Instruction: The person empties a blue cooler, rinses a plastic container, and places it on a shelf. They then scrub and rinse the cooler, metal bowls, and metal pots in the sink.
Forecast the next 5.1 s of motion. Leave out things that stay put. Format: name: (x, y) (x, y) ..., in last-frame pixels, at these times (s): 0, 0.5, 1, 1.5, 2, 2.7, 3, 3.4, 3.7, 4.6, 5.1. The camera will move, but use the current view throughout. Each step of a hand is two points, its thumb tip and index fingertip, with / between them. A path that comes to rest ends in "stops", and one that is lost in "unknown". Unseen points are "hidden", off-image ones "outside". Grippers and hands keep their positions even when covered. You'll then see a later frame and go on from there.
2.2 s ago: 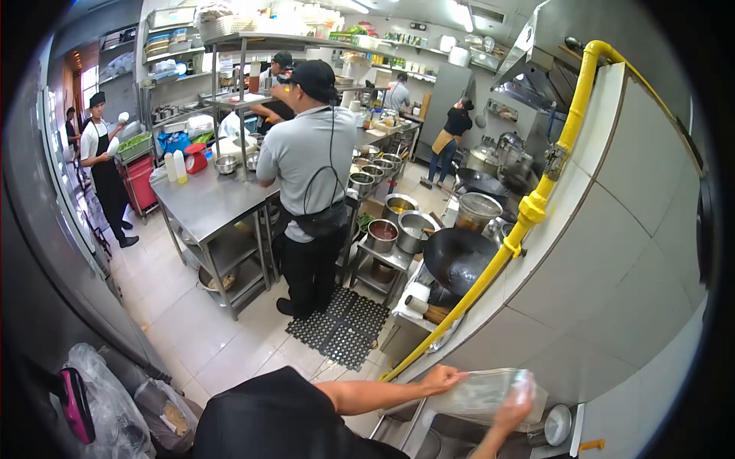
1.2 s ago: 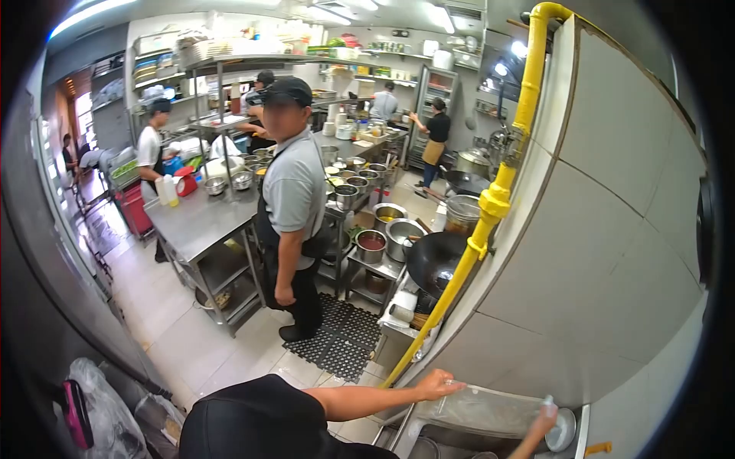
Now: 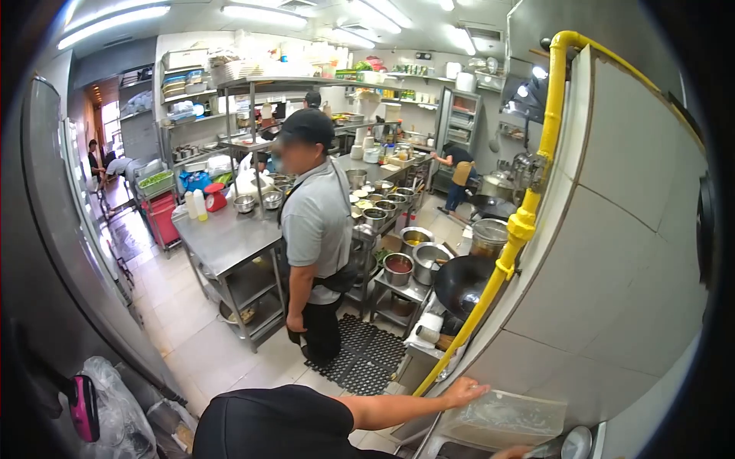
large translucent plastic container: (503, 420) (515, 429) outside outside outside outside outside outside outside outside outside
green and blue sponge: (540, 452) (574, 432) (579, 443) stops
left hand: (487, 388)/(469, 395) (490, 400)/(472, 405) (513, 431)/(507, 441) outside outside outside outside unknown
right hand: (534, 438)/(538, 438) (580, 431)/(586, 433) unknown

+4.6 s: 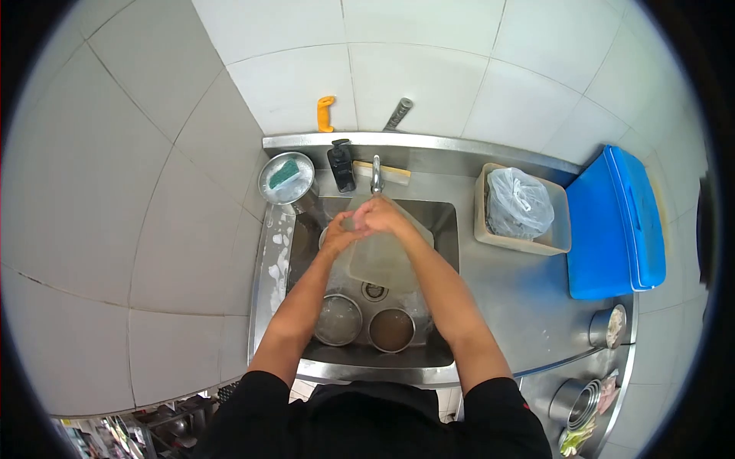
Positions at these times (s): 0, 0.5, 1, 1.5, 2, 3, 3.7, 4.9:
large translucent plastic container: (386, 250) (382, 255) (375, 258) (347, 253) (384, 261) (384, 268) (282, 257) (343, 289)
left hand: (362, 231)/(354, 210) (363, 235)/(361, 218) (352, 243)/(345, 218) (302, 255)/(290, 232) (326, 290)/(334, 278) (392, 219)/(394, 215) (244, 315)/(241, 323) (318, 377)/(306, 386)
right hand: (368, 206)/(366, 206) (367, 204)/(362, 205) (363, 202)/(359, 202) (394, 228)/(400, 219) (447, 239)/(447, 230) (425, 300)/(434, 286) (371, 192)/(374, 178) (322, 348)/(310, 344)

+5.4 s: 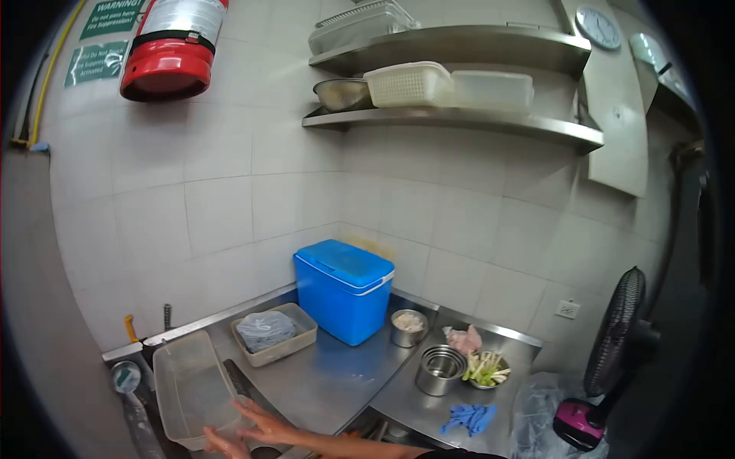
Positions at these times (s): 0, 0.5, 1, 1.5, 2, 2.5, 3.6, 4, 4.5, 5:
large translucent plastic container: (195, 388) (335, 160) (483, 45) (472, 119) hidden hidden hidden hidden hidden hidden
green and blue sponge: (123, 378) (123, 378) (123, 378) (123, 378) (123, 378) (123, 378) (120, 376) (120, 366) (195, 419) (199, 429)
shallow steel bowl: outside outside outside outside outside outside (195, 449) (190, 421) (185, 401) (194, 401)
left hand: (209, 428)/(202, 422) (280, 381)/(256, 345) (306, 388)/(297, 387) (299, 432)/(289, 431) outside outside (193, 449)/(193, 447) (192, 438)/(189, 439) (186, 414)/(179, 412) (192, 417)/(183, 411)
right hand: (240, 421)/(242, 399) (376, 185)/(411, 157) (509, 19)/(540, 9) (452, 178)/(466, 158) (365, 387)/(371, 378) (256, 398)/(259, 383) (127, 378)/(118, 369) (116, 366)/(114, 355) (191, 413)/(197, 410) (201, 424)/(197, 422)

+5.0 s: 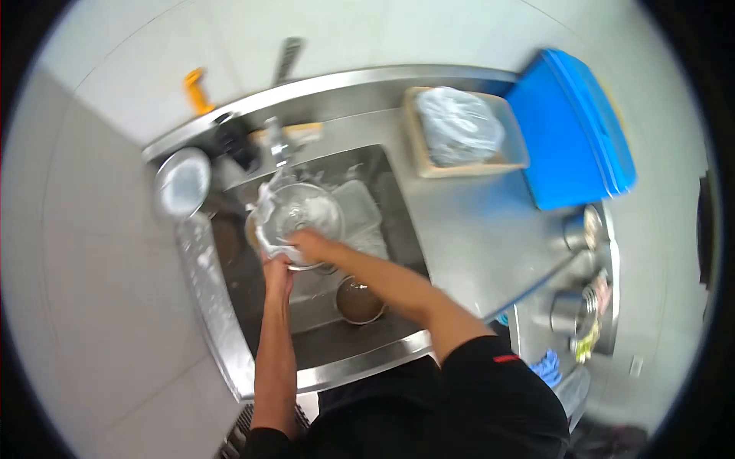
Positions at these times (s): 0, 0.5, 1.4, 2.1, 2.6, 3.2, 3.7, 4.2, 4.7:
green and blue sponge: (287, 248) (280, 231) (392, 308) (405, 315) (425, 407) (417, 457) (463, 404) (420, 335) (186, 208)
shallow steel bowl: (299, 226) (326, 265) (304, 307) stops
tall steel pot: (268, 228) (268, 228) (268, 228) (268, 228) (268, 228) (268, 228) (268, 228) (267, 237) (290, 266)
left hand: (288, 255)/(273, 234) (339, 257)/(328, 253) (286, 231)/(281, 230) (250, 245)/(248, 246) (445, 411)/(448, 408) outside/(484, 458) (320, 292)/(317, 281) (284, 258)/(283, 255) (267, 272)/(271, 273)
right hand: (295, 247)/(289, 242) (278, 234)/(277, 215) (391, 312)/(389, 292) (401, 322)/(410, 301) (437, 408)/(434, 399) (427, 458)/(424, 452) (478, 405)/(466, 396) (440, 331)/(416, 318) (198, 209)/(170, 197)

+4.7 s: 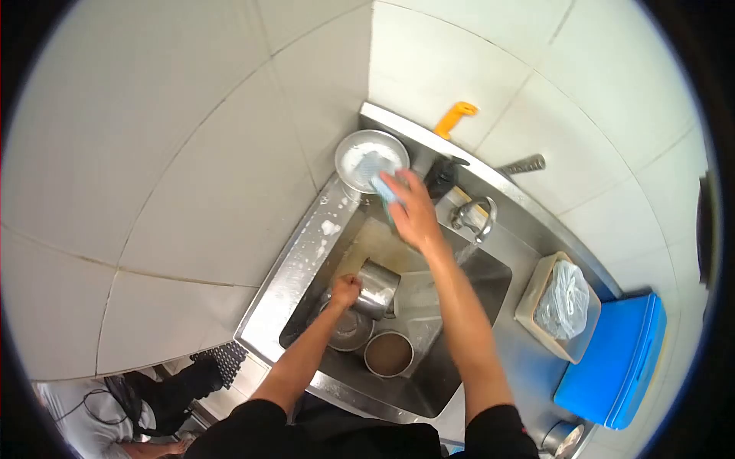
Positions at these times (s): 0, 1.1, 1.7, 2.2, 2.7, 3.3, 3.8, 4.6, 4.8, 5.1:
green and blue sponge: (386, 193) (439, 291) (423, 278) (427, 256) (425, 274) (432, 280) (372, 286) (284, 302) hidden hidden
tall steel pot: (376, 289) (410, 263) (398, 264) (423, 305) (407, 309) (423, 310) (324, 274) (310, 260) (310, 257) (304, 279)
left hand: (358, 278)/(360, 281) (377, 260)/(385, 262) (364, 259)/(376, 257) (408, 255)/(403, 265) (404, 257)/(397, 267) (419, 270)/(406, 279) (279, 264)/(273, 257) (318, 265)/(314, 231) (316, 280)/(307, 242) (306, 291)/(310, 256)
right hand: (396, 206)/(385, 173) (432, 302)/(437, 284) (427, 272)/(427, 257) (432, 258)/(435, 250) (431, 263)/(428, 264) (430, 267)/(432, 273) (357, 295)/(353, 278) (282, 307)/(283, 277) (303, 280)/(296, 268) (295, 296)/(288, 279)

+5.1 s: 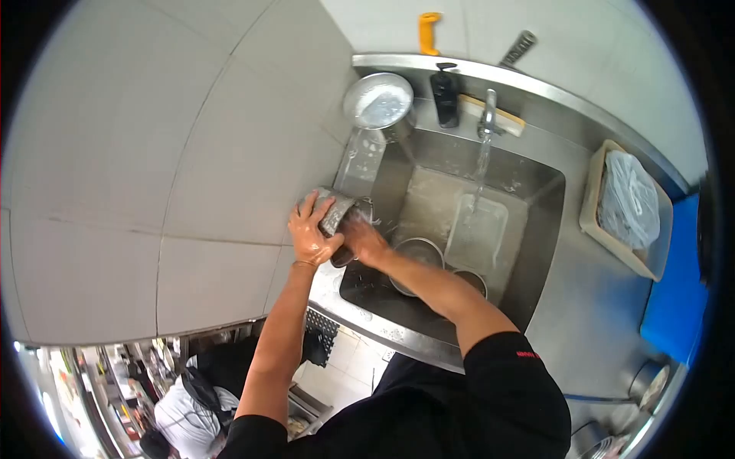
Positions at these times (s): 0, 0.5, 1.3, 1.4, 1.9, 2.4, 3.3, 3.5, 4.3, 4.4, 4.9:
green and blue sponge: hidden hidden hidden hidden (391, 166) hidden hidden hidden hidden hidden (413, 180)
tall steel pot: (339, 223) (342, 222) (343, 226) (344, 223) (353, 212) (426, 200) (456, 191) (442, 191) (429, 187) (417, 183) (403, 166)
left hand: (337, 231)/(332, 197) (341, 241)/(325, 206) (345, 240)/(322, 207) (342, 230)/(326, 194) (341, 227)/(325, 202) (435, 219)/(429, 212) (434, 193)/(423, 184) (431, 173)/(413, 174) (395, 193)/(417, 195) (399, 208)/(417, 210) (460, 304)/(467, 294)
right hand: (344, 246)/(332, 230) (330, 253)/(326, 241) (330, 270)/(326, 254) (348, 247)/(341, 230) (397, 177)/(387, 161) (375, 109)/(369, 101) (432, 205)/(437, 192) (435, 225)/(435, 204) (423, 226)/(420, 208) (430, 224)/(426, 209) (415, 185)/(408, 167)

